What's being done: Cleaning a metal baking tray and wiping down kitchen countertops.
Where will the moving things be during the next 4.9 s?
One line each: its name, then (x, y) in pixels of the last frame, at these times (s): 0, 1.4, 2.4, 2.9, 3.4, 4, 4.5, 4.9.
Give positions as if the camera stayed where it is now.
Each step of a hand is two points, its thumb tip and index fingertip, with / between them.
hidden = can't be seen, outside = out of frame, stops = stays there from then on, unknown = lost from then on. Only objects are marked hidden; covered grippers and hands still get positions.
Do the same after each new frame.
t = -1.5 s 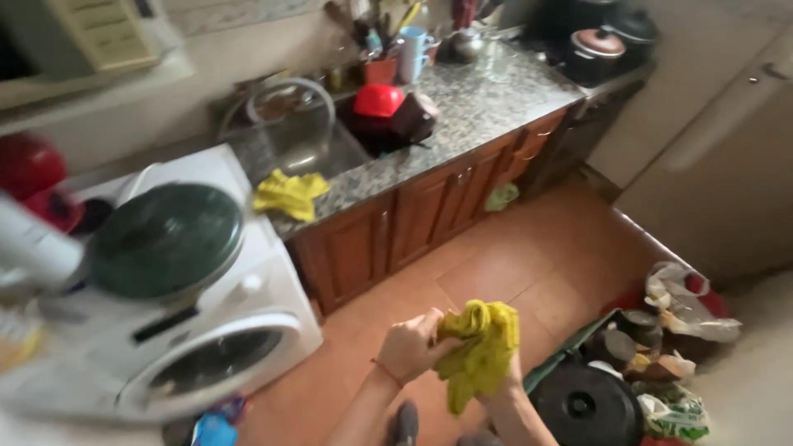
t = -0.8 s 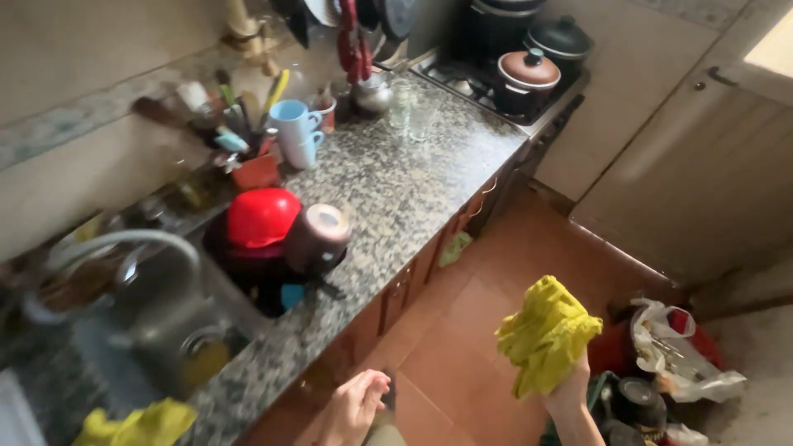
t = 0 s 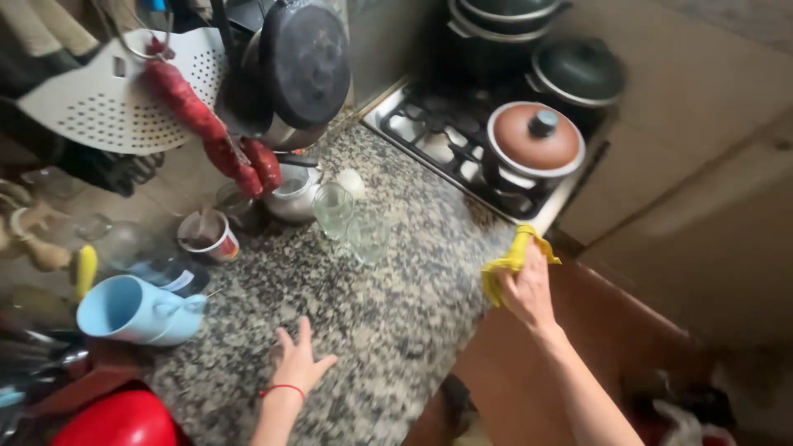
yellow cleaning cloth: (514, 260) (442, 220) (347, 259) (308, 301) (288, 379) (485, 232) (360, 380) (432, 263)
wide clear drinking glass: (367, 238) (367, 238) hidden hidden hidden (287, 386) (289, 292) (277, 305)
left hand: (334, 360)/(303, 316) (383, 334)/(329, 303) unknown
right hand: (502, 266)/(524, 234) (438, 241)/(413, 222) (333, 262)/(325, 244) (293, 315)/(279, 302) (293, 400)/(261, 399) (470, 241)/(466, 218) (367, 414)/(335, 393) (432, 292)/(413, 261)

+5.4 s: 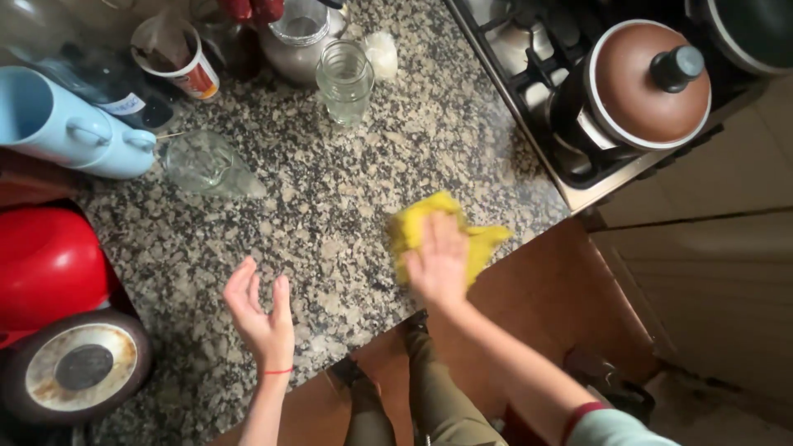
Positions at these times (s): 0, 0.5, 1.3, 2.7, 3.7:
yellow cleaning cloth: (440, 242) (359, 307) (379, 208) (375, 121) (489, 124)
tall clear glass: (346, 82) (346, 82) (314, 150) (244, 70) (220, 103)
left hand: (283, 279)/(247, 267) (301, 220)/(264, 195) (352, 158)/(285, 128) (271, 81)/(213, 41) (260, 135)/(214, 102)
right hand: (416, 250)/(432, 217) (364, 341)/(339, 318) (347, 233)/(338, 201) (353, 125)/(349, 94) (468, 140)/(476, 99)

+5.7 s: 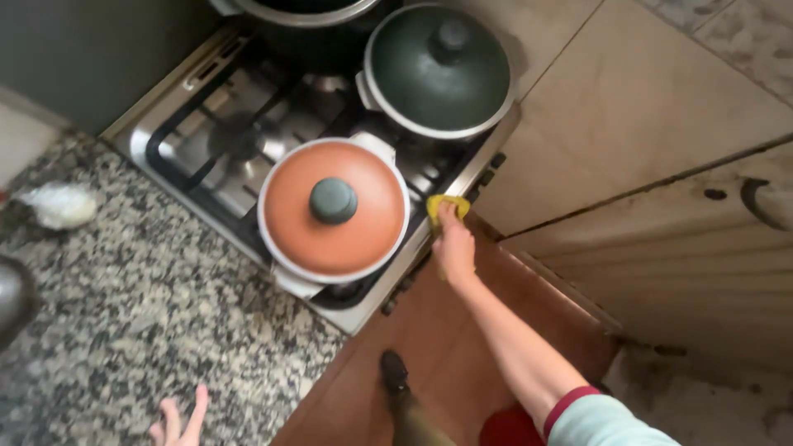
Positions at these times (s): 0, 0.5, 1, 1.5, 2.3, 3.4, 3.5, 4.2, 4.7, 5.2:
yellow cleaning cloth: (446, 213) (394, 283) (309, 323) (111, 437) outside outside outside outside outside outside
right hand: (445, 232)/(442, 198) (391, 314)/(382, 276) (292, 343)/(283, 305) outside outside outside outside outside outside outside

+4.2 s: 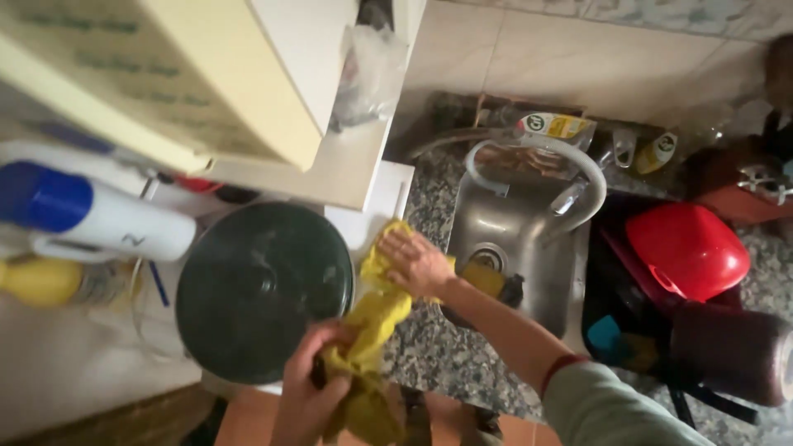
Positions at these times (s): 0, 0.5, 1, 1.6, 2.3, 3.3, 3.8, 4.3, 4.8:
yellow cleaning cloth: (396, 254) (434, 171) (437, 271) (514, 307) (442, 273) stops
yellow cleaning cloth: (362, 365) (334, 338) (375, 311) (405, 290) stops
yellow and green sponge: (483, 279) (483, 279) (483, 279) (483, 279) (483, 279) (539, 248) (557, 211) (497, 190) (486, 206)
chrome tap handle: (623, 146) (623, 146) (623, 146) (623, 146) (643, 148) (655, 139) stops
left hand: (342, 375)/(345, 336) (311, 364)/(320, 338) (363, 315)/(365, 291) (476, 309)/(465, 258) (461, 288)/(459, 263) (467, 296)/(466, 271) (467, 297)/(464, 270) (467, 294)/(463, 267) (464, 291)/(462, 263)
right hand: (385, 280)/(376, 246) (423, 165)/(452, 148) (429, 265)/(444, 265) (510, 309)/(518, 307) (652, 158)/(643, 172) (562, 248)/(534, 241) (564, 213)/(559, 208) (499, 188)/(489, 192) (483, 206)/(484, 205)

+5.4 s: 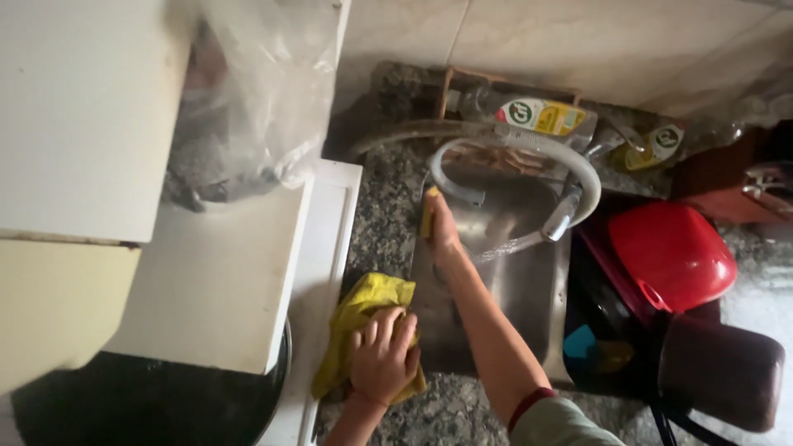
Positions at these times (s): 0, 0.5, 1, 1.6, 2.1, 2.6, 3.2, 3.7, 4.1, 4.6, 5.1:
yellow and green sponge: (429, 213) hidden hidden (490, 275) (498, 265) (498, 251) (514, 288) (550, 334) hidden hidden hidden
right hand: (434, 196)/(423, 197) (432, 356)/(425, 351) (419, 309)/(408, 301) (518, 253)/(494, 245) (499, 228)/(500, 238) (487, 237)/(497, 241) (520, 286)/(503, 266) (568, 335)/(549, 321) (531, 353)/(524, 346) (485, 273)/(472, 262) (451, 353)/(432, 336)

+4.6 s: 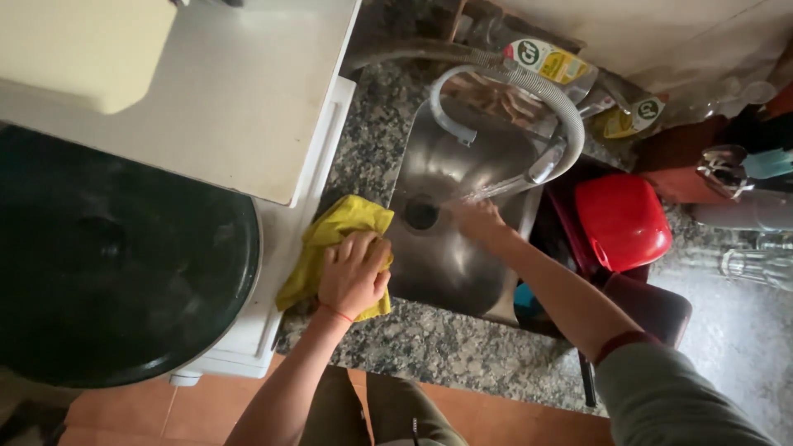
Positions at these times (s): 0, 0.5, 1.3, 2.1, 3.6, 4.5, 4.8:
yellow and green sponge: hidden hidden (413, 241) (413, 241) (406, 216) (517, 118) (509, 107)
dark steel wool scourer: (421, 214) (421, 214) (466, 213) hidden (495, 14) stops
left hand: (386, 271)/(386, 244) (386, 266)/(387, 240) (388, 260)/(390, 235) (393, 262)/(393, 237) (388, 241)/(390, 216) (386, 246)/(389, 211) (388, 243)/(389, 209)
right hand: (455, 221)/(445, 209) (407, 292)/(391, 274) (477, 206)/(457, 206) (476, 259)/(467, 252) (411, 243)/(407, 222) (486, 119)/(516, 122) (485, 113)/(511, 111)

